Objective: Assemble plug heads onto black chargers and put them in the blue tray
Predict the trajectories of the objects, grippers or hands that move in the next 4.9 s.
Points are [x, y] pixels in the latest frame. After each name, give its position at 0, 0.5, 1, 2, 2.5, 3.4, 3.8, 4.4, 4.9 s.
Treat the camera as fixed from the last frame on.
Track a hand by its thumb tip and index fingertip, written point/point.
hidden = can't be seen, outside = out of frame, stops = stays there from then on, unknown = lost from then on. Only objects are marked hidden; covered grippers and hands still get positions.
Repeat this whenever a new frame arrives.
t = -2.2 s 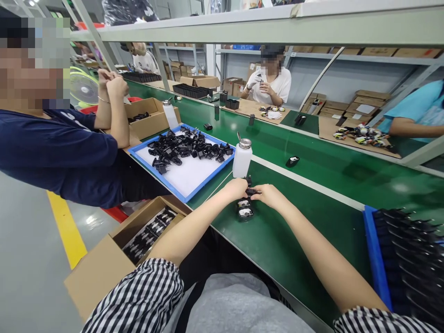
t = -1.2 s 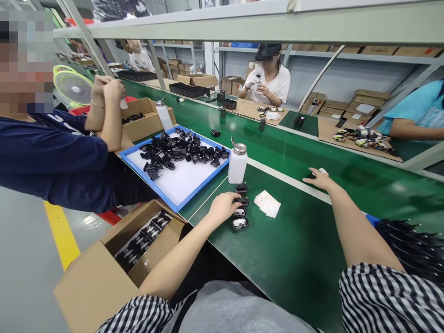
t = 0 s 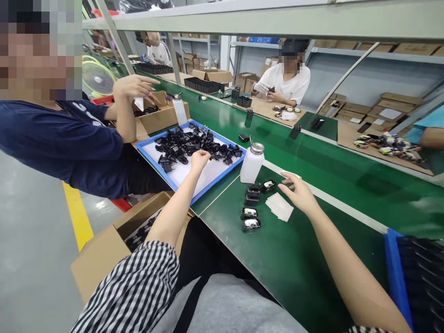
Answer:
black charger: [268, 186] [268, 186] hidden hidden [277, 188] [277, 188] [278, 188] [273, 186] [270, 184]
black charger: [243, 138] [243, 138] [243, 138] [243, 138] [243, 138] [243, 138] [243, 138] [333, 169] [313, 186]
black plug head: [209, 156] [290, 173] [275, 180] [292, 178] [277, 184] [278, 185] [277, 186] hidden hidden
left hand: [209, 157]/[211, 157] [263, 179]/[266, 178] [270, 186]/[270, 181] [274, 188]/[275, 184] [269, 193]/[271, 184] [271, 194]/[271, 186] [271, 194]/[271, 187] [273, 185]/[274, 181] [260, 192]/[259, 177]
right hand: [278, 184]/[277, 173] [286, 178]/[285, 172] [278, 183]/[272, 173] [290, 177]/[293, 178] [278, 188]/[277, 181] [275, 193]/[272, 186] [274, 194]/[274, 190] [314, 174]/[321, 168] [281, 192]/[295, 163]

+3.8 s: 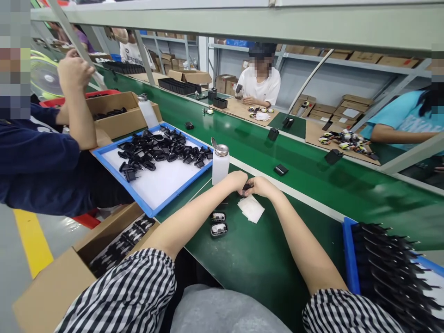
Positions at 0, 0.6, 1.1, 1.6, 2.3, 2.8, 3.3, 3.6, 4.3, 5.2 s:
black charger: [247, 188] [242, 186] [238, 185] [238, 185] [238, 185] [238, 185] [238, 185] [238, 185] [238, 185] [240, 180]
black charger: [281, 169] [291, 167] [243, 186] [244, 199] [241, 223] [246, 221] [249, 221] [249, 221] [247, 223] [240, 188]
black plug head: hidden hidden hidden [151, 165] [198, 164] [239, 220] [246, 219] [246, 220] [247, 219] hidden
left hand: [241, 194]/[242, 187] [240, 186]/[242, 181] [219, 195]/[219, 179] [152, 168]/[154, 162] [193, 170]/[196, 166] [235, 218]/[239, 208] [245, 228]/[241, 219] [245, 227]/[242, 219] [242, 227]/[243, 218] [222, 208]/[223, 182]
right hand: [245, 194]/[244, 190] [282, 171]/[288, 165] [238, 194]/[250, 163] [242, 204]/[244, 200] [258, 210]/[258, 198] [249, 222]/[246, 216] [251, 224]/[245, 218] [249, 226]/[244, 221] [250, 231]/[245, 221] [238, 195]/[245, 178]

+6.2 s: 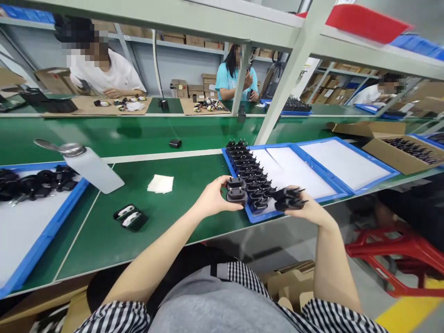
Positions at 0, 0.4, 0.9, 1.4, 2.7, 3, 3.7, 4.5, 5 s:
black charger: [237, 185] [232, 178] [260, 134] [252, 143] hidden hidden hidden hidden hidden
black charger: [237, 195] [231, 186] [260, 139] [254, 152] hidden hidden hidden hidden hidden
black charger: [125, 213] [125, 213] [125, 213] [125, 213] [125, 213] [125, 213] [125, 213] [129, 200] [123, 203]
black charger: [134, 220] [134, 220] [134, 220] [134, 220] [134, 220] [134, 220] [134, 220] [135, 205] [128, 209]
black charger: [290, 193] [285, 204] [295, 190] [259, 154] hidden hidden hidden hidden hidden
black charger: [289, 203] [280, 210] [290, 200] [260, 159] hidden hidden hidden hidden hidden
black charger: [175, 143] [175, 143] [175, 143] [175, 143] [105, 190] [112, 217] [157, 219] [150, 214] [133, 215]
white wiping cloth: [160, 184] [160, 184] [160, 184] [160, 184] [160, 184] [160, 184] [160, 184] [133, 188] [73, 134]
left hand: [240, 206]/[234, 182] [241, 195]/[234, 176] [262, 146]/[255, 134] [253, 145]/[248, 142] [100, 182]/[86, 155] [85, 212]/[80, 201] [145, 224]/[89, 211] [152, 215]/[112, 197] [151, 215]/[108, 195]
right hand: [285, 207]/[284, 187] [283, 212]/[277, 196] [294, 200]/[288, 196] [257, 162]/[257, 155] unknown

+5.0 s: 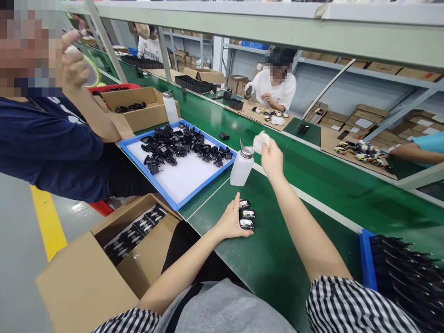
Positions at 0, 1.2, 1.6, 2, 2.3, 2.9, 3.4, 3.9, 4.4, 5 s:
black charger: [224, 136] [224, 136] [224, 136] [224, 136] [224, 136] [224, 136] [235, 169] [243, 194] [240, 200] [240, 200]
white wiping cloth: [261, 142] [251, 142] [247, 147] [252, 145] [244, 200] [287, 232] [273, 232] [273, 232] [275, 232] [234, 194]
left hand: [252, 234]/[238, 190] [252, 237]/[240, 196] [250, 237]/[240, 196] [251, 237]/[237, 193] [251, 234]/[235, 190] [250, 235]/[238, 192] [250, 236]/[244, 199] [251, 239]/[233, 192] [245, 241]/[229, 188] [253, 237]/[233, 193]
right hand: [264, 145]/[260, 138] [255, 146]/[249, 139] [250, 152]/[242, 141] [258, 151]/[253, 140] [250, 200]/[244, 193] [278, 231]/[271, 220] [268, 163]/[277, 158] [243, 196]/[242, 191] [276, 223]/[284, 213] [243, 198]/[234, 188]

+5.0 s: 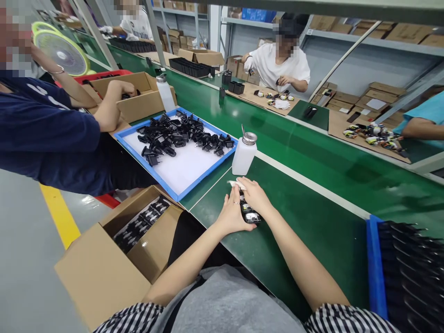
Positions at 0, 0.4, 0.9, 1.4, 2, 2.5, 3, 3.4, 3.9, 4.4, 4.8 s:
white wiping cloth: [237, 184] [254, 188] [275, 208] stops
black plug head: hidden hidden hidden [202, 153] [234, 188] [239, 184] [245, 180] hidden hidden hidden hidden
black plug head: hidden hidden hidden hidden hidden hidden hidden hidden [211, 170] [239, 194] [243, 194]
left hand: [256, 226]/[235, 182] [253, 226]/[232, 182] [175, 162]/[166, 152] [207, 158]/[204, 150] [236, 194]/[239, 183] [240, 191]/[240, 180] [243, 190]/[242, 184] [187, 167]/[186, 161] [206, 166]/[207, 156] [238, 199]/[239, 189] [241, 201]/[244, 189]
right hand: [246, 187]/[236, 178] [257, 188]/[248, 184] [294, 189]/[293, 184] [288, 183]/[284, 178] [250, 187]/[244, 184] [247, 186]/[241, 179] [248, 187]/[241, 183] [253, 183]/[249, 171] [255, 183]/[251, 167] [253, 196]/[253, 193] [251, 195]/[245, 189]

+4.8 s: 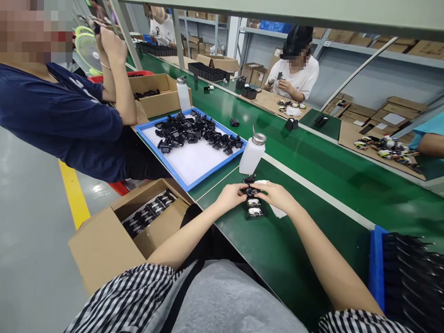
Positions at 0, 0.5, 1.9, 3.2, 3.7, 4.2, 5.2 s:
black charger: [253, 193] [252, 192] [254, 193] [252, 191] [246, 187] stops
black charger: [234, 122] [234, 122] [234, 122] [234, 122] [289, 152] [292, 143] [222, 205]
left hand: [245, 196]/[249, 186] [250, 196]/[252, 187] [251, 195]/[247, 193] [250, 195]/[249, 187] [243, 195]/[240, 187] [183, 157]/[180, 154] [211, 195]/[208, 182]
right hand: [256, 192]/[250, 186] [255, 193]/[250, 185] [256, 193]/[253, 191] [256, 194]/[252, 188] [285, 157]/[290, 156] [282, 148]/[288, 140] [233, 211]/[228, 192]

